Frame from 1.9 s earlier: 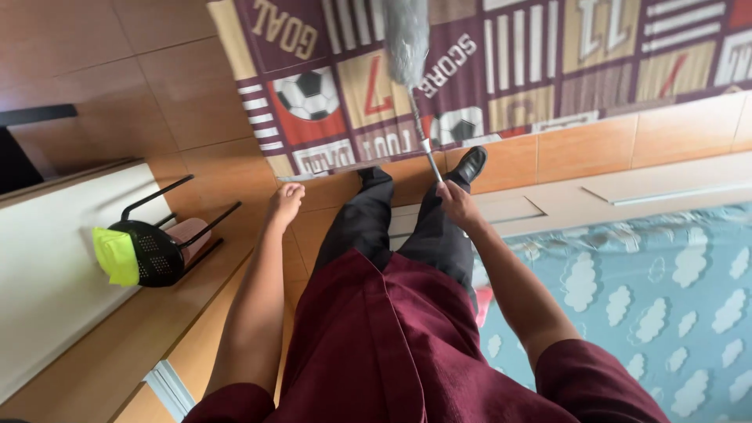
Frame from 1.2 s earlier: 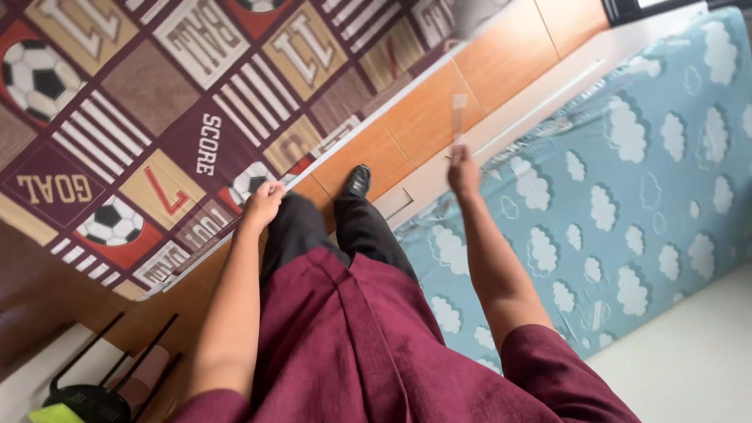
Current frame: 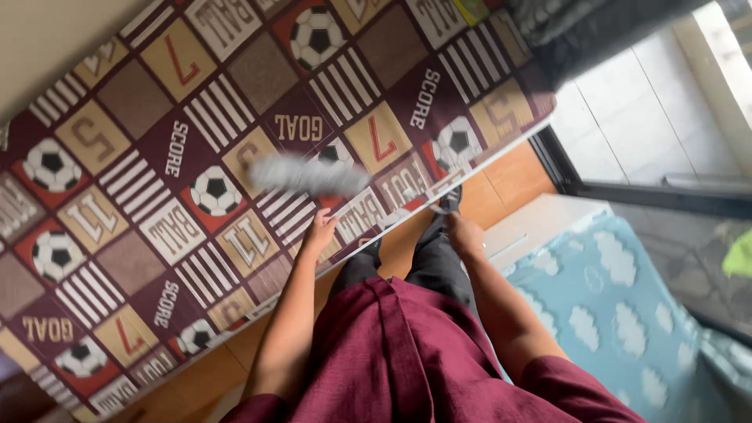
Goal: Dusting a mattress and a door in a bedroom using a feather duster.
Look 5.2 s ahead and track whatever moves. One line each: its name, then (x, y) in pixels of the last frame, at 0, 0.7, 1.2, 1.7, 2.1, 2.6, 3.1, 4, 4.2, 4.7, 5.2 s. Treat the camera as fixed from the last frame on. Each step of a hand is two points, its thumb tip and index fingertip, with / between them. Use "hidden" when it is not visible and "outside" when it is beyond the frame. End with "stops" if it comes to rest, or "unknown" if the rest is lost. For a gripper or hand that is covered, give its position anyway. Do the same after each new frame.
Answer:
grey feather duster: (323, 177) (351, 52) outside (308, 26) (320, 80) (346, 150) (323, 142) (407, 134) (489, 45) (469, 73) (403, 200)
left hand: (336, 217)/(327, 209) (391, 209)/(380, 207) (372, 200)/(364, 201) (363, 201)/(357, 204) (358, 199)/(352, 200) (362, 206)/(355, 206) (374, 157)/(388, 159) (393, 219)/(386, 224) (405, 217)/(397, 221) (445, 181)/(439, 181) (404, 209)/(399, 215)
right hand: (448, 217)/(451, 221) (469, 98)/(469, 100) (421, 37)/(423, 34) (425, 74)/(419, 67) (454, 111)/(448, 106) (480, 144)/(472, 139) (451, 221)/(450, 235) (519, 165)/(508, 158) (525, 147)/(512, 149) (525, 143)/(522, 124) (518, 194)/(507, 185)

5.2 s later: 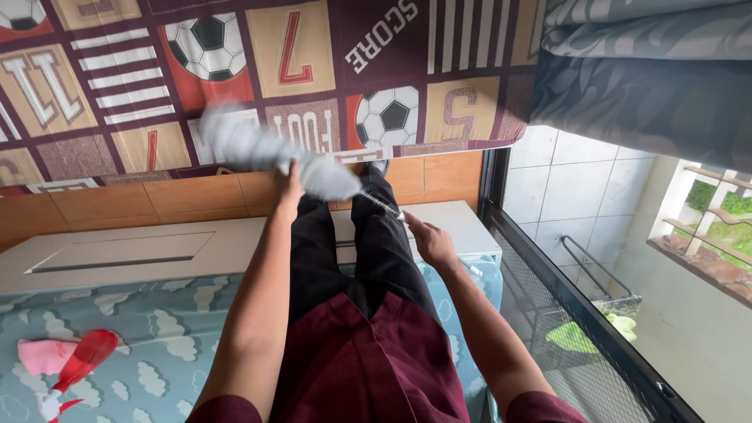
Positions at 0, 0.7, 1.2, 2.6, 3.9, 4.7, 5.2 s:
grey feather duster: (294, 162) (474, 87) (375, 22) outside outside outside outside
left hand: (299, 168)/(294, 168) (262, 174)/(253, 169) (191, 204)/(189, 200) (82, 219)/(89, 215) outside outside outside
right hand: (419, 225)/(416, 209) (414, 200)/(418, 202) (363, 143)/(368, 155) (169, 51)/(177, 49) outside outside outside

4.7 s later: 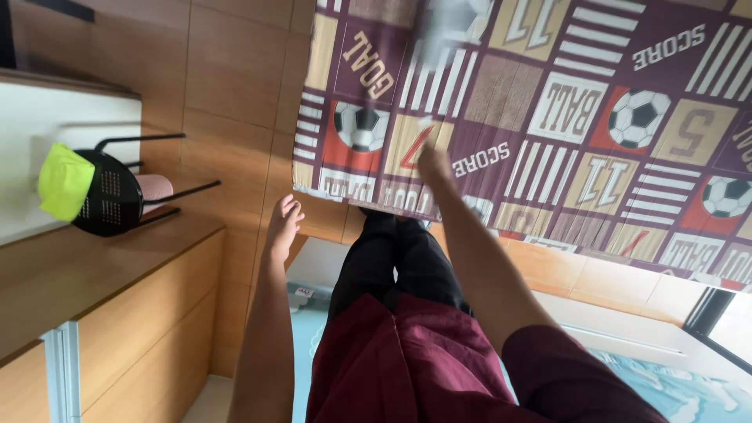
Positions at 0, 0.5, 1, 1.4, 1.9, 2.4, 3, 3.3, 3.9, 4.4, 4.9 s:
grey feather duster: (439, 35) (417, 74) (421, 126) (377, 132) hidden hidden hidden hidden hidden hidden hidden
left hand: (297, 203)/(291, 195) (271, 49)/(268, 33) outside outside outside outside unknown
right hand: (427, 160)/(434, 151) (469, 209)/(470, 194) (376, 251)/(384, 243) (343, 265)/(354, 262) outside unknown

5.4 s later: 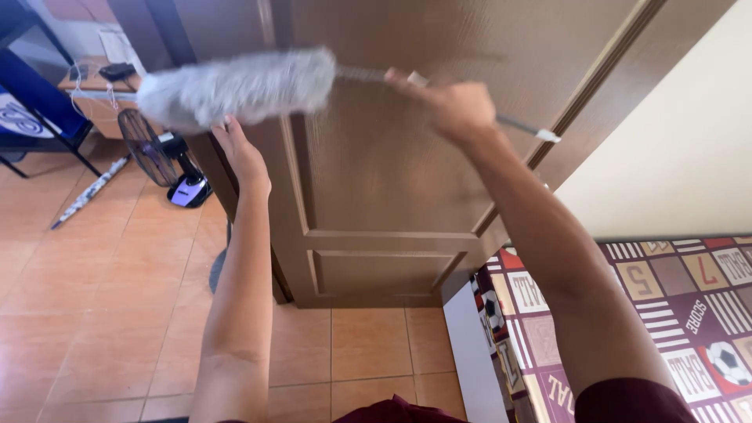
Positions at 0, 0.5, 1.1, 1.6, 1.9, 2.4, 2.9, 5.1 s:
grey feather duster: (270, 85) (350, 216) (383, 220) (438, 40) (568, 26) (539, 53) (529, 82) (505, 221)
left hand: (226, 119)/(216, 117) (210, 184)/(206, 187) (237, 110)/(220, 91) (274, 71)/(244, 44) (292, 63)/(261, 36) (355, 80)/(305, 19) (339, 56)/(296, 27) (337, 100)/(318, 101)
right hand: (439, 97)/(391, 78) (438, 206)/(415, 198) (470, 218)/(452, 202) (494, 108)/(489, 81) (558, 41)/(555, 20) (486, 103)/(508, 84) (454, 167)/(468, 149) (447, 252)/(430, 265)

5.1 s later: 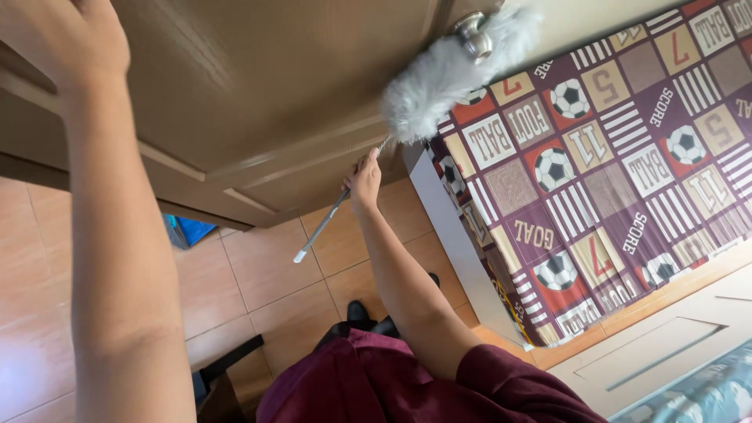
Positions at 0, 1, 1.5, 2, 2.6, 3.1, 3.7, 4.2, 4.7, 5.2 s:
grey feather duster: (437, 85) (443, 61) (408, 93) (387, 112) (381, 139) (422, 116) (359, 119) (307, 143) (311, 142) (269, 68)
left hand: outside (117, 2)/outside outside (122, 16)/outside (133, 29)/(50, 7) unknown
right hand: (376, 149)/(360, 170) (375, 121)/(353, 144) (332, 137)/(312, 155) (318, 174)/(305, 192) (339, 148)/(322, 163) (402, 186)/(394, 201) (447, 94)/(453, 103) (384, 115)/(402, 125) (370, 101)/(389, 109) (380, 60)/(392, 69)

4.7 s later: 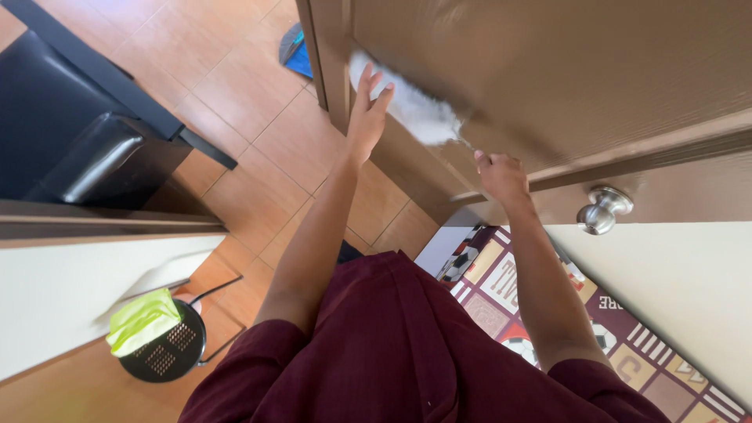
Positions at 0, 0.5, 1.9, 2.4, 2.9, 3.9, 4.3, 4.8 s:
grey feather duster: (417, 110) (462, 31) (734, 88) (451, 128) (431, 128) (375, 94) (372, 78) (381, 67)
left hand: (389, 87)/(368, 62) (427, 54)/(406, 19) (439, 42)/(425, 17) (469, 164)/(454, 155) (448, 173)/(447, 171) (370, 160)/(363, 149) (369, 153)/(363, 144) (355, 147)/(353, 139)
right hand: (481, 144)/(484, 167) (521, 129)/(520, 147) (587, 162)/(567, 170) (514, 213)/(517, 229) (501, 251)/(499, 252) (449, 152)/(453, 155) stops

